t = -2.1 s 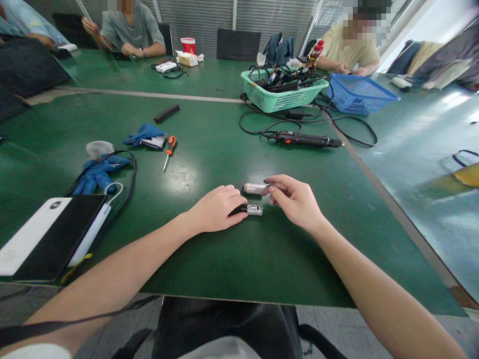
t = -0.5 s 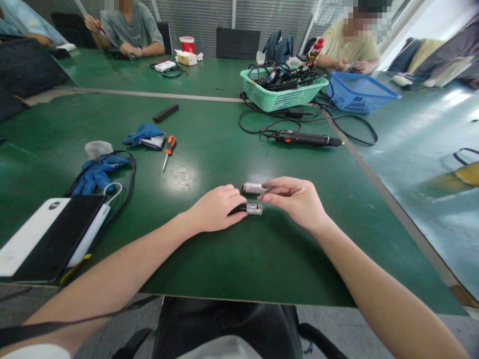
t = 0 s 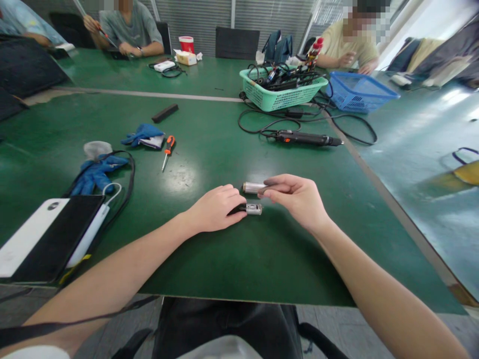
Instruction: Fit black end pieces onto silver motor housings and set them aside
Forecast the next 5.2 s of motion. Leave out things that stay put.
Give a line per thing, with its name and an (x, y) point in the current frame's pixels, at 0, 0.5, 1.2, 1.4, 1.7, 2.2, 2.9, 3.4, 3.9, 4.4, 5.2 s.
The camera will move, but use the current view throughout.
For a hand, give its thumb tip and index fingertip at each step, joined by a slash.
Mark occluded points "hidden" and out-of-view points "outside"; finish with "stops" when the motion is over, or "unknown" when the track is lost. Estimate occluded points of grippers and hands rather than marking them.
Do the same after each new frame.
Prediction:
right hand: (264, 193)/(264, 185) (267, 191)/(263, 185) (264, 194)/(265, 186) (268, 190)/(265, 182) (263, 195)/(268, 186) (265, 194)/(263, 185) (272, 183)/(266, 181) (278, 185)/(268, 179) (278, 181)/(279, 185) (276, 179)/(273, 178) (277, 184)/(268, 177)

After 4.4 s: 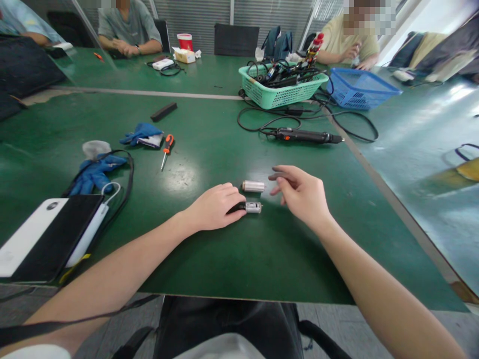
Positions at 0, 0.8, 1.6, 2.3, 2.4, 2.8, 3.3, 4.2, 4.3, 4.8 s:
right hand: (275, 177)/(271, 176) (276, 181)/(266, 175) (280, 194)/(274, 170) (274, 187)/(269, 172) (274, 185)/(267, 177) (272, 191)/(264, 188) (261, 196)/(254, 197) (253, 208)/(243, 203) (251, 209)/(243, 204) (250, 210)/(243, 205)

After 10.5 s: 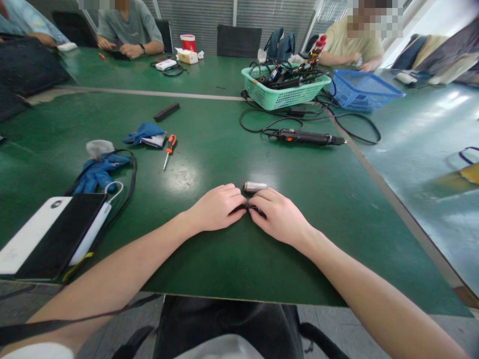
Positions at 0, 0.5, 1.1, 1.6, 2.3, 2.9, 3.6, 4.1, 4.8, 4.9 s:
silver motor housing: (255, 208) (254, 209) (254, 209) (253, 209) (270, 204) (330, 177) stops
right hand: (252, 209)/(250, 210) (251, 209)/(248, 210) (250, 210)/(245, 210) (248, 213)/(245, 212) (270, 206)/(265, 207) (324, 179)/(323, 180) (326, 175)/(329, 180) (322, 177)/(325, 180) (319, 179)/(322, 183) (319, 180)/(324, 184)

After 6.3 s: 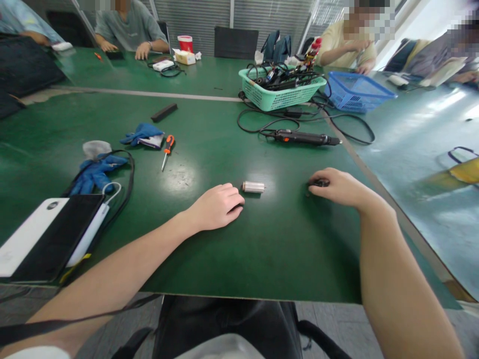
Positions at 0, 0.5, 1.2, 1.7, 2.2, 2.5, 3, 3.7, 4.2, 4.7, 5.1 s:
silver motor housing: (318, 182) (311, 193) (257, 208) stops
right hand: (313, 188)/(310, 186) (311, 198)/(307, 193) (260, 214)/(253, 206) (258, 209)/(257, 210) (257, 211)/(252, 207) (260, 211)/(253, 206) (260, 211)/(250, 204) stops

